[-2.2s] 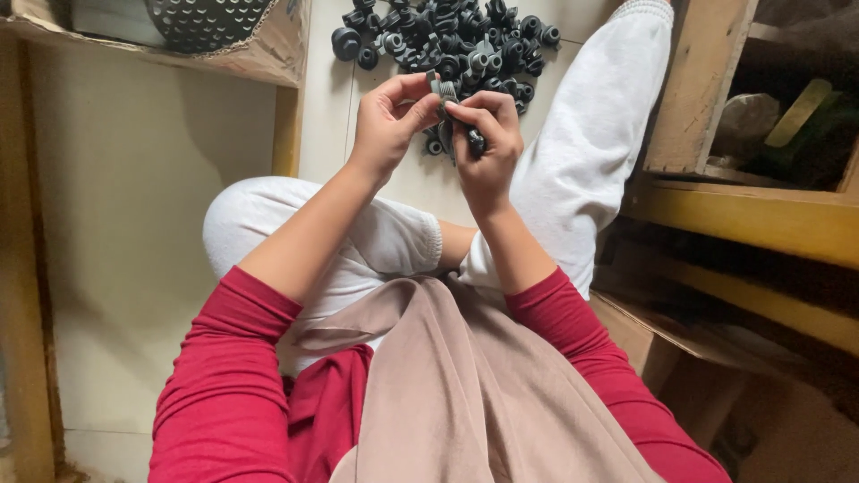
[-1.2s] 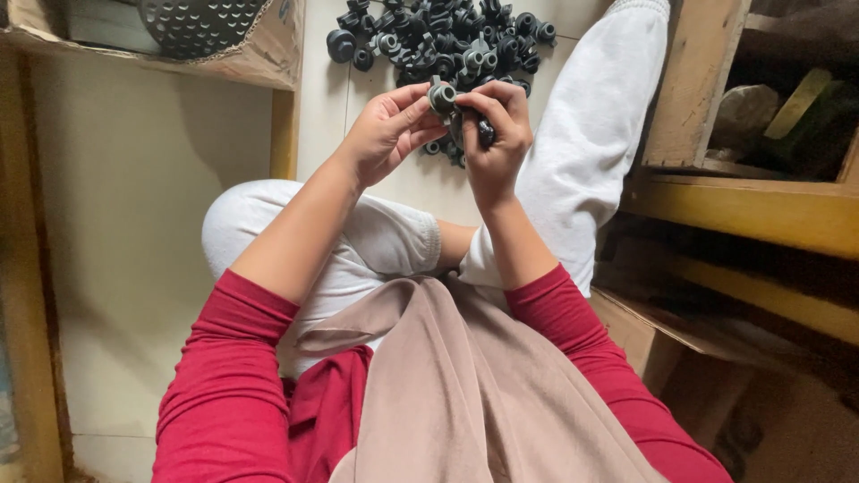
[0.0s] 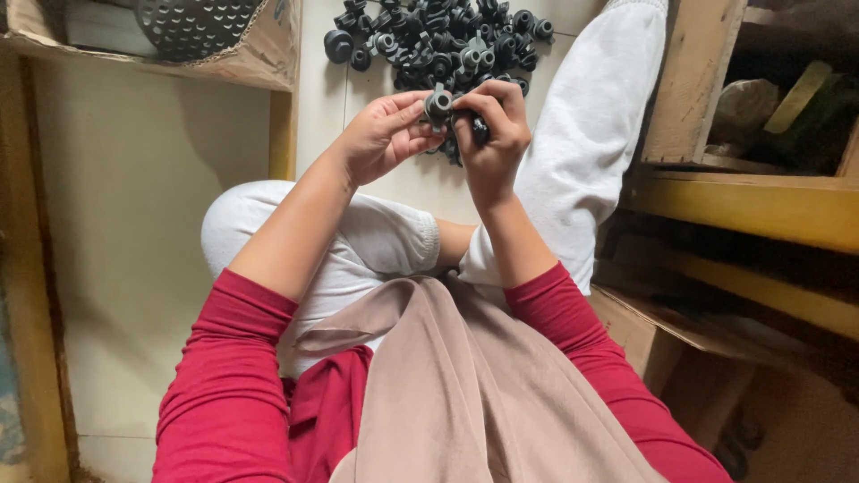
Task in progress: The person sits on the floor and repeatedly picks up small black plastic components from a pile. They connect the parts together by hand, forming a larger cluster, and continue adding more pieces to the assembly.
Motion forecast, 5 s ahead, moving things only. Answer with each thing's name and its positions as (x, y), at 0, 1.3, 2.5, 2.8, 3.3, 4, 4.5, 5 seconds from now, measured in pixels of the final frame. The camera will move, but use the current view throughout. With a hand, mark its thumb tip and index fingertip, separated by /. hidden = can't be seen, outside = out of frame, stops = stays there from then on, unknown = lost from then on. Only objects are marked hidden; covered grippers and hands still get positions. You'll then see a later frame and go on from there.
small grey plastic fitting: (438, 105) (443, 111) (441, 103) (448, 111) (435, 89) (451, 110) (453, 114) (450, 107)
dark grey knitted cloth: (478, 127) (469, 135) (457, 148) (459, 143) (460, 145) (463, 141) (464, 143) (461, 150)
left hand: (423, 106)/(444, 97) (428, 109)/(451, 103) (443, 119)/(443, 86) (449, 128)/(452, 93) (440, 113)/(436, 67) (443, 127)/(452, 89) (447, 133)/(457, 96) (450, 129)/(453, 90)
right hand: (464, 107)/(457, 104) (478, 99)/(478, 93) (455, 114)/(462, 114) (465, 100)/(473, 102) (472, 104)/(478, 105) (465, 97)/(472, 99) (472, 94)/(478, 96) (465, 107)/(472, 109)

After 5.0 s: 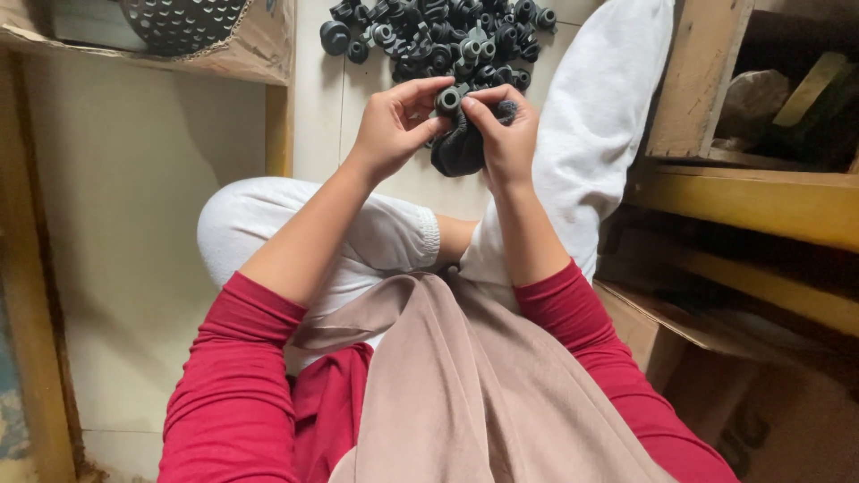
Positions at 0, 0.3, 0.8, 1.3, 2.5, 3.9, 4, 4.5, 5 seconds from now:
small grey plastic fitting: (450, 99) (451, 108) (448, 104) (448, 108) (443, 110) (438, 123) (437, 125) (453, 114) (450, 115)
dark grey knitted cloth: (462, 144) (469, 139) (466, 149) (479, 125) (474, 118) (486, 117) (484, 118) (486, 122) (496, 114)
left hand: (450, 122)/(453, 82) (448, 126)/(457, 88) (442, 117)/(457, 81) (435, 108)/(456, 94) (433, 95)/(446, 117) (433, 119)/(446, 126) (433, 119)/(441, 130) (441, 120)/(462, 99) (440, 120)/(459, 99)
right hand: (466, 99)/(472, 101) (467, 94)/(473, 93) (464, 106)/(465, 102) (471, 98)/(471, 91) (470, 88)/(473, 85) (447, 114)/(455, 111) (448, 115)/(454, 114) (471, 103)/(479, 101) (468, 109)/(474, 97)

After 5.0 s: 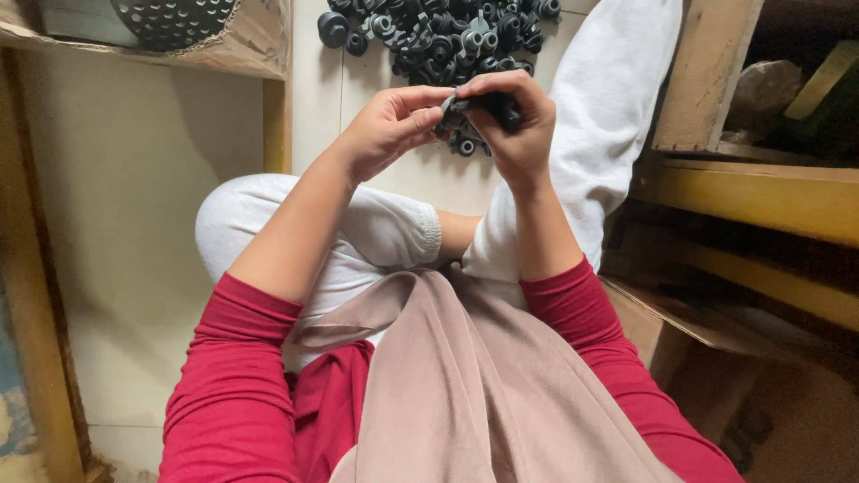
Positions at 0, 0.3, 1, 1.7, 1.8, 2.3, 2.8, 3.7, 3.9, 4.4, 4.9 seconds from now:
small grey plastic fitting: (451, 111) (450, 110) (444, 93) (433, 74) (445, 85) (434, 74) (449, 102) (442, 99) (443, 104) (452, 116) (488, 154)
dark grey knitted cloth: (498, 110) (497, 105) (476, 129) (467, 129) (483, 120) (479, 117) (473, 120) (489, 119) (475, 123) (472, 124) (502, 124)
left hand: (440, 116)/(460, 94) (438, 116)/(459, 97) (427, 106)/(452, 75) (422, 83)/(432, 53) (435, 94)/(440, 63) (422, 81)/(424, 55) (438, 105)/(448, 85) (437, 108)/(438, 87) (430, 98)/(446, 89) (443, 136)/(455, 118) (479, 155)/(491, 135)
right hand: (469, 105)/(475, 93) (470, 102)/(473, 90) (477, 97)/(492, 89) (466, 101)/(478, 98) (465, 97)/(479, 100) (447, 102)/(456, 101) (466, 84)/(463, 80) (456, 102)/(465, 107) (477, 90)/(487, 95) (464, 91)/(469, 89) (538, 90)/(531, 95)

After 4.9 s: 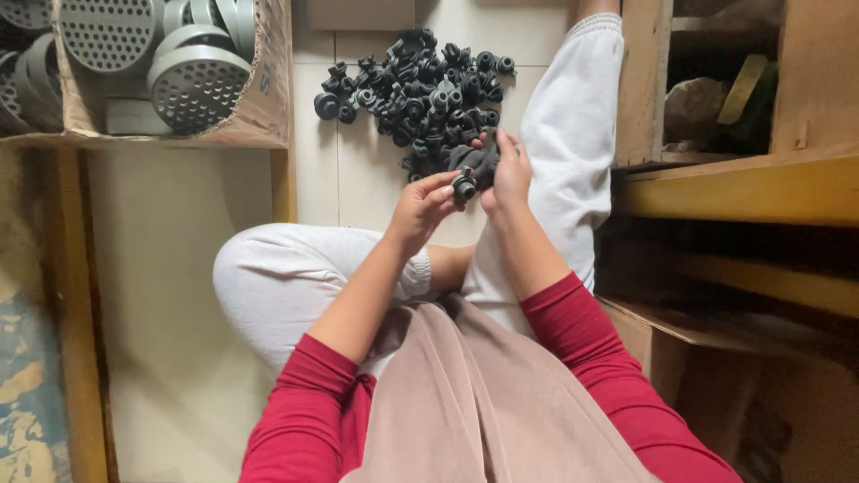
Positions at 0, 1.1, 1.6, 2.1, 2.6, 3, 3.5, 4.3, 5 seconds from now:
dark grey knitted cloth: (476, 162) (488, 164) (463, 163) (451, 150) (447, 163) (453, 145) (459, 161) (468, 178) (497, 164)
left hand: (454, 187)/(464, 171) (419, 46)/(422, 38) (471, 176)/(452, 152) (425, 149)/(407, 119) (438, 177)/(434, 168) (448, 179)/(451, 166) (461, 177)/(438, 147) (473, 197)/(462, 164) (404, 141)/(395, 117)
right hand: (503, 130)/(498, 134) (498, 164)/(486, 139) (469, 158)/(472, 141) (471, 165)/(486, 145) (456, 164)/(482, 124) (480, 146)/(458, 148) (477, 162)/(479, 148) (476, 148)/(476, 137) (506, 140)/(502, 146)

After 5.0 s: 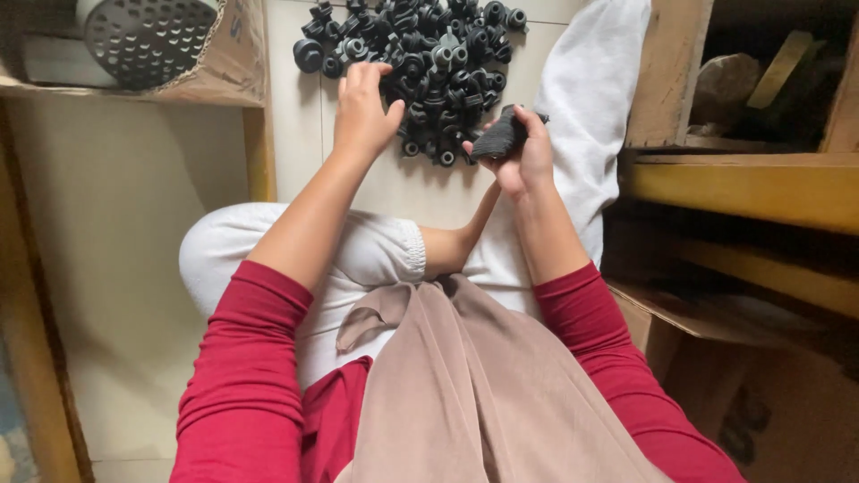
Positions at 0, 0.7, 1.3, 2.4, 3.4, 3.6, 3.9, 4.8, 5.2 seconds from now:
dark grey knitted cloth: (502, 136) (454, 148) (488, 131) (492, 130) (504, 121) (494, 129) (493, 127) (495, 121) (506, 117)
small black plastic fitting: hidden hidden (425, 139) (443, 138) (451, 147) (450, 146) (453, 152) (453, 134) (470, 147)
left hand: (398, 102)/(390, 73) (401, 78)/(398, 62) (433, 154)/(433, 124) (432, 142)/(446, 122) (442, 152)/(450, 142) (444, 146)/(448, 140) (440, 158)/(447, 144) (443, 140)/(445, 121) (458, 154)/(460, 144)
right hand: (515, 109)/(508, 115) (459, 130)/(456, 117) (484, 135)/(483, 94) (465, 140)/(476, 116) (478, 122)/(490, 117) (461, 140)/(477, 120) (463, 141)/(476, 131) (462, 135)/(477, 122) (477, 123)/(491, 116)

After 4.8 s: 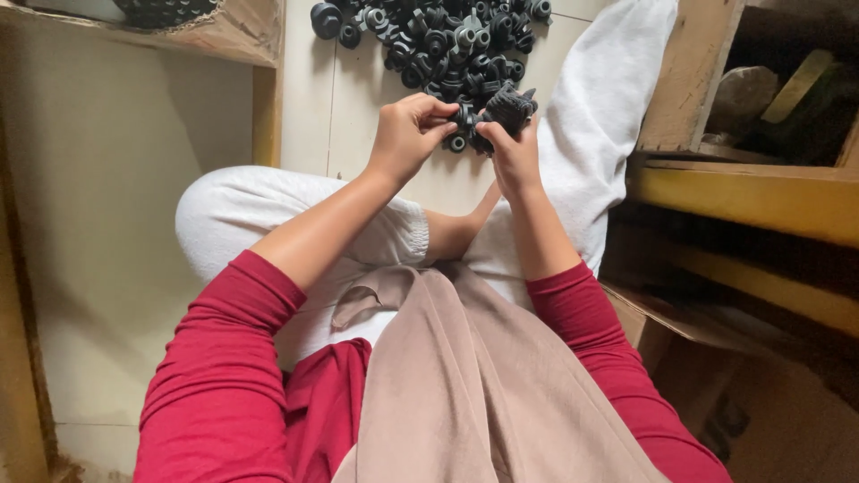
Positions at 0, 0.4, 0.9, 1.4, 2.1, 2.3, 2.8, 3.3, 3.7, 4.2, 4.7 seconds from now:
dark grey knitted cloth: (507, 110) (518, 108) (483, 131) (536, 107) (529, 109) (505, 115) (498, 115) (508, 107) (509, 110) (513, 111) (515, 116)
small black plastic fitting: (464, 119) (481, 134) (451, 101) (459, 117) (472, 133) (463, 140) (461, 123) (455, 116) (462, 109) (467, 123) (467, 118)
left hand: (454, 125)/(457, 106) (467, 140)/(471, 130) (449, 109)/(446, 101) (449, 114)/(456, 119) (461, 132)/(460, 138) (456, 143)/(458, 141) (455, 128)/(458, 113) (444, 116)/(458, 106) (461, 123)/(466, 93) (468, 140)/(463, 111) (458, 118)/(472, 103)
right hand: (473, 122)/(489, 109) (488, 111)/(504, 105) (463, 144)/(469, 133) (494, 114)/(535, 79) (489, 118)/(525, 87) (470, 127)/(496, 96) (468, 123)/(477, 106) (482, 113)/(491, 101) (478, 112)/(489, 98) (484, 131)/(491, 110) (481, 124)/(508, 102)

